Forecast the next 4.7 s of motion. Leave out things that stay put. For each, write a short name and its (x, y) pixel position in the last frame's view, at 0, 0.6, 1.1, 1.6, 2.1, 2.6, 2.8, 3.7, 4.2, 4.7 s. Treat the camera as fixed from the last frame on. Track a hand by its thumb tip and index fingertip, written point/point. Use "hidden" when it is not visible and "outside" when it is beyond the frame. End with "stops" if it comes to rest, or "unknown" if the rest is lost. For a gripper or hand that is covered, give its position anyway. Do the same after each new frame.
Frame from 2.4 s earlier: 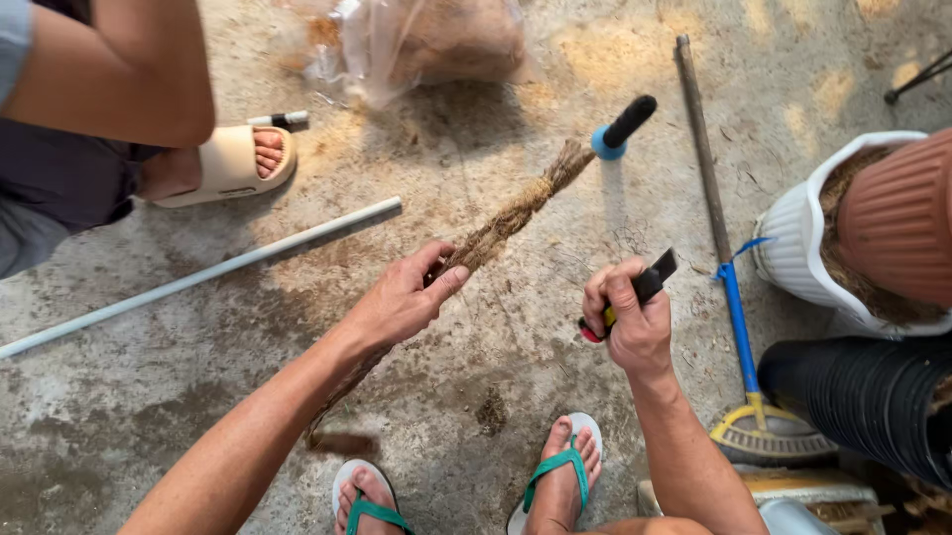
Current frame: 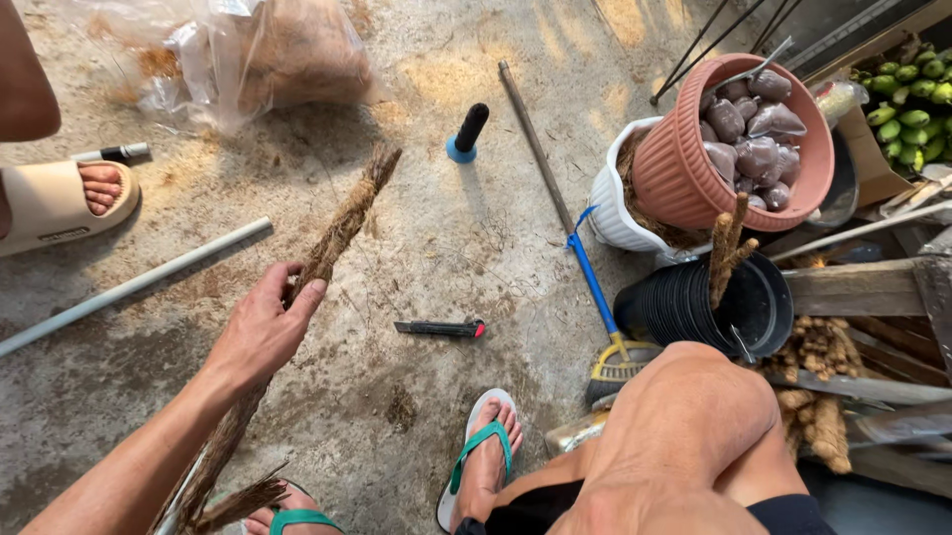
coconut-fiber-wrapped pole: (317, 270) (337, 254) (359, 260) (381, 267) (311, 279) (335, 279) (347, 278) (354, 284) (353, 283) (349, 273)
left hand: (317, 290)/(300, 273) (343, 271)/(331, 249) (372, 272)/(359, 241) (385, 288)/(370, 252) (324, 282)/(309, 265) (346, 284)/(332, 262) (358, 287)/(344, 263) (367, 303)/(346, 262) (369, 302)/(345, 263) (357, 293)/(341, 255)

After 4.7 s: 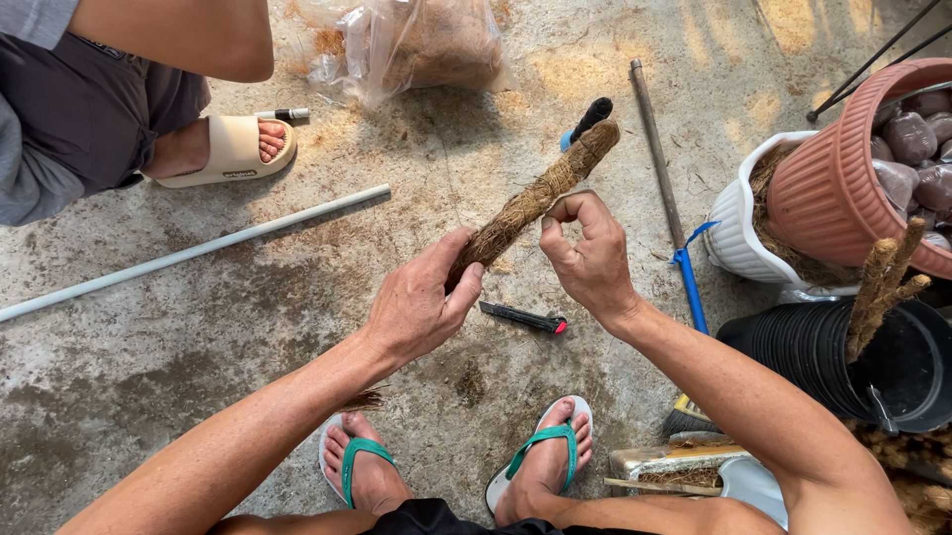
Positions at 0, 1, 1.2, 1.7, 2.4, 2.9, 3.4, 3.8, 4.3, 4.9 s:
black utility knife with red end: (524, 318) (517, 313) (528, 317) (540, 291) (536, 247) (542, 263) (553, 245) (547, 247) stops
left hand: (479, 272)/(472, 235) (476, 273)/(472, 224) (473, 269)/(467, 221) (469, 257)/(466, 214) (470, 259)/(460, 216) (480, 264)/(464, 231) (476, 263)/(464, 232) (475, 268)/(462, 241) stops
right hand: (548, 222)/(556, 223) (533, 323)/(524, 317) (547, 317)/(527, 304) (534, 307)/(526, 253) (540, 266)/(534, 223) (526, 274)/(522, 225) (539, 266)/(521, 230) (540, 270)/(511, 237) stops

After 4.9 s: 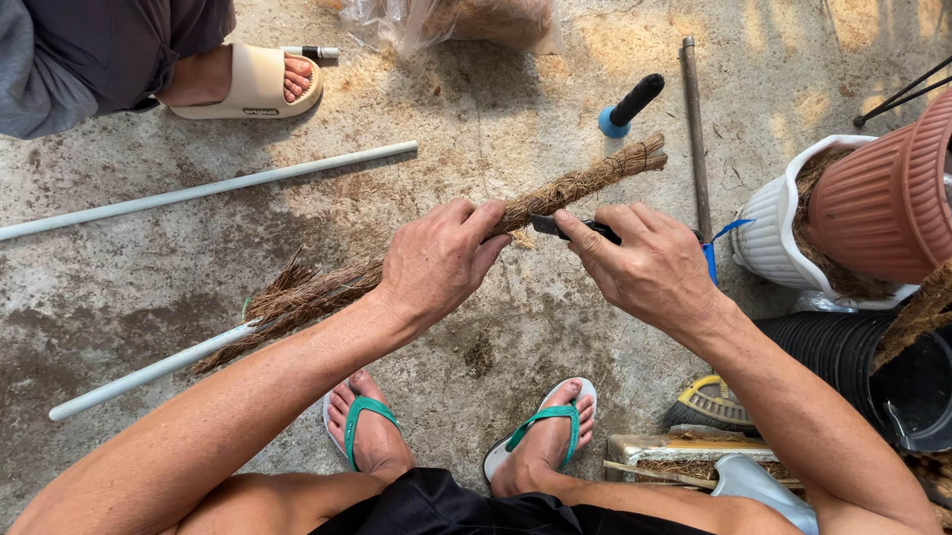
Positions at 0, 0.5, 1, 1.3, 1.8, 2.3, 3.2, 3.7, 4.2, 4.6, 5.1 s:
coconut-fiber-wrapped pole: (503, 220) (504, 225) (503, 232) (499, 243) (502, 246) (496, 243) (512, 269) (479, 198) (502, 286) (483, 219) (482, 231)
black utility knife with red end: (595, 230) (590, 234) (585, 237) (585, 243) (591, 245) (587, 235) (591, 206) (604, 256) (624, 197) (599, 252) (590, 237)
left hand: (504, 245)/(499, 211) (507, 251)/(499, 220) (508, 256)/(500, 229) (507, 264)/(503, 238) (511, 263)/(506, 242) (500, 261)/(494, 238) (500, 287)/(512, 266) (476, 226)/(475, 195) (481, 310)/(506, 277) (471, 244)/(486, 199) (460, 259)/(481, 219)
right hand: (576, 253)/(556, 215) (571, 259)/(551, 222) (563, 258)/(547, 225) (571, 262)/(547, 237) (575, 260)/(554, 236) (554, 247)/(559, 202) (570, 226)/(574, 226) (572, 255)/(567, 258) (589, 188)/(586, 195) (574, 234)/(575, 244) (554, 245)/(552, 243)

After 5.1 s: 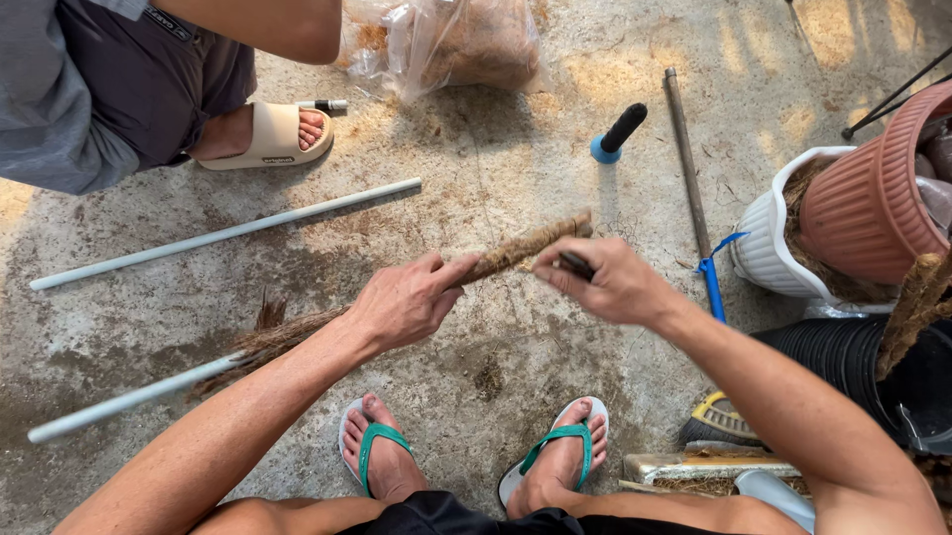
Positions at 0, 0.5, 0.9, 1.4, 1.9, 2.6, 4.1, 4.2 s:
coconut-fiber-wrapped pole: (476, 267) (464, 271) (444, 247) (476, 302) (444, 241) (445, 266) (417, 261) (402, 251)
black utility knife with red end: (577, 266) (586, 258) (574, 313) (609, 212) (574, 304) (594, 249) (658, 208) (635, 240)
left hand: (457, 295)/(474, 256) (454, 296)/(477, 254) (434, 272)/(443, 233) (458, 324)/(484, 287) (433, 267)/(443, 226) (437, 288)/(455, 246) (412, 285)/(428, 246) (405, 269)/(410, 227)
right hand: (544, 276)/(543, 274) (559, 268)/(576, 279) (538, 322)/(534, 326) (576, 221)/(580, 229) (548, 307)/(551, 318) (575, 256)/(577, 263) (644, 208)/(656, 217) (628, 240)/(640, 240)

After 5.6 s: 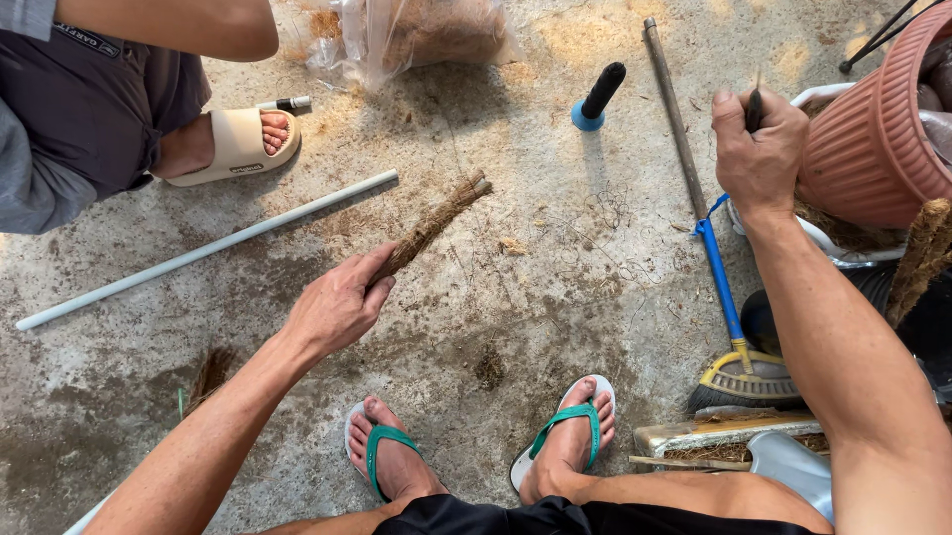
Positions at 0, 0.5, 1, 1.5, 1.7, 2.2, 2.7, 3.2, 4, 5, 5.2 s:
coconut-fiber-wrapped pole: (396, 259) (395, 258) (420, 268) (426, 266) (427, 271) (441, 273) (451, 271) (430, 254) (445, 268) (421, 242) (453, 277)
black utility knife with red end: (754, 111) (638, 182) (600, 188) (594, 221) (594, 233) (596, 222) (674, 164) (634, 202) (599, 192) (607, 259) (640, 160)
left hand: (390, 281)/(391, 243) (398, 274)/(397, 237) (421, 285)/(425, 243) (421, 283)/(426, 247) (425, 288)/(429, 253) (434, 306)/(441, 249) (456, 309)/(458, 243) (452, 277)/(432, 219) (463, 288)/(436, 260) (435, 261)/(427, 210) (453, 294)/(456, 242)
right hand: (725, 90)/(722, 132) (617, 180)/(618, 179) (555, 194)/(557, 151) (552, 220)/(553, 225) (550, 229)/(548, 228) (547, 220)/(533, 229) (655, 136)/(624, 175) (582, 215)/(574, 216) (543, 205)/(526, 194) (567, 274)/(591, 290) (589, 174)/(587, 201)

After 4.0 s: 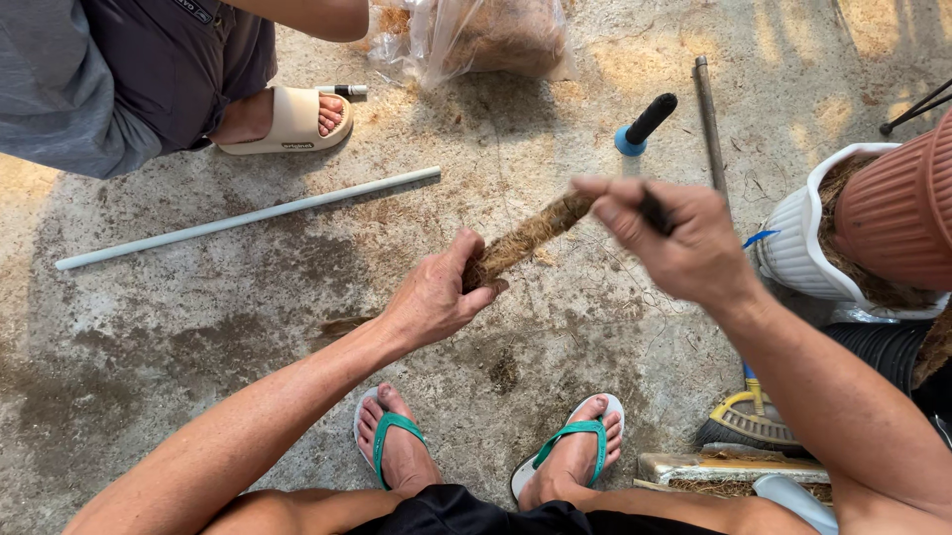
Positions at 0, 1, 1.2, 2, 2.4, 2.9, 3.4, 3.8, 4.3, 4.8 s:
coconut-fiber-wrapped pole: (485, 266) (465, 238) (491, 276) (465, 244) (488, 282) (448, 244) (481, 284) (436, 238) (456, 268) (438, 254)
black utility knife with red end: (656, 213) (651, 279) (701, 188) (658, 236) (698, 182) (709, 197) (753, 158) (654, 227) (726, 185) (684, 213)
left hand: (500, 289)/(477, 257) (476, 258)/(475, 208) (488, 293)/(499, 243) (459, 268)/(461, 222) (471, 303)/(500, 255) (445, 270)/(457, 210) (466, 306)/(494, 255) (444, 259)/(448, 201) (451, 293)/(469, 241) (431, 280)/(447, 228)
right hand: (600, 216)/(583, 205) (611, 287)/(629, 308) (650, 193)/(640, 220) (613, 244)/(636, 259) (651, 174)/(690, 201) (662, 198)/(684, 227) (747, 119)/(717, 147) (632, 225)/(661, 234) (719, 161)/(690, 181) (661, 211)/(691, 233)

